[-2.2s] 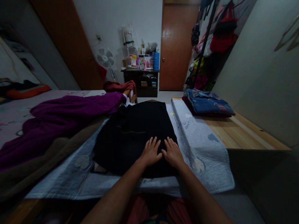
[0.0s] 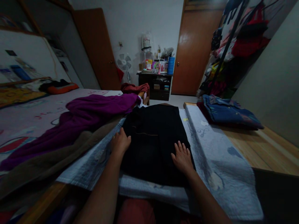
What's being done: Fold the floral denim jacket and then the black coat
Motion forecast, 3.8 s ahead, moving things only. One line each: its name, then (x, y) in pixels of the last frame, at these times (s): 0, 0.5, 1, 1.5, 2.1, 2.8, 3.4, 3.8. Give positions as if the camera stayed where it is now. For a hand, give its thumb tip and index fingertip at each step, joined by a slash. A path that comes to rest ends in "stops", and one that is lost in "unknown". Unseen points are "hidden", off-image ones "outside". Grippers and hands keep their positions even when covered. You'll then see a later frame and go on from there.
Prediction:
black coat: (156, 139) (158, 139) (160, 138) (161, 137) (164, 139) (167, 138) stops
left hand: (129, 136)/(122, 129) (140, 142)/(138, 133) (152, 139)/(153, 130) (148, 143)/(149, 138) (142, 157)/(142, 142) (147, 148)/(150, 143) (153, 154)/(156, 147) (161, 151)/(164, 144)
right hand: (173, 154)/(176, 144) (164, 151)/(165, 142) (164, 147)/(164, 136) (168, 143)/(163, 138) (191, 132)/(192, 131) (210, 122)/(212, 121) (206, 128)/(206, 123) (220, 120)/(221, 115)

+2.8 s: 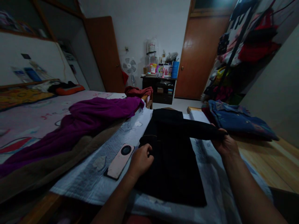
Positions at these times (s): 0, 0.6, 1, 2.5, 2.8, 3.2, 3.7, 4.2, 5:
left hand: (149, 157)/(152, 152) (155, 164)/(159, 156) (164, 162)/(168, 153) (152, 144)/(152, 141) (148, 142)/(146, 143) (145, 146)/(148, 144) (142, 145)/(145, 147) (150, 145)/(147, 140) (166, 197)/(168, 167)
right hand: (218, 131)/(220, 130) (213, 137)/(213, 131) (229, 129)/(230, 123) (163, 148)/(161, 141) (164, 149)/(160, 148) (164, 150)/(161, 150) (164, 151)/(161, 151) (168, 155)/(165, 152) (181, 189)/(175, 169)

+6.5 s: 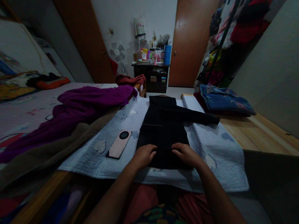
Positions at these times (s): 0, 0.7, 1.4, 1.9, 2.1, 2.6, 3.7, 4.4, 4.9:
left hand: (155, 153)/(158, 149) (151, 140)/(150, 131) (152, 143)/(151, 133) (147, 124)/(149, 121) (145, 118)/(143, 115) (149, 119)/(145, 116) (153, 106)/(149, 105) (156, 100)/(151, 99) (154, 98)/(152, 98)
right hand: (173, 150)/(170, 149) (161, 149)/(160, 140) (152, 129)/(152, 121) unknown

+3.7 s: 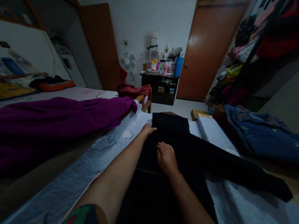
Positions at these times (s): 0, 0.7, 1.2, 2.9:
left hand: (156, 129)/(151, 125) (161, 119)/(155, 116) (159, 117)/(157, 116) (156, 122)/(157, 117)
right hand: (158, 150)/(155, 146) (159, 149)/(160, 141) stops

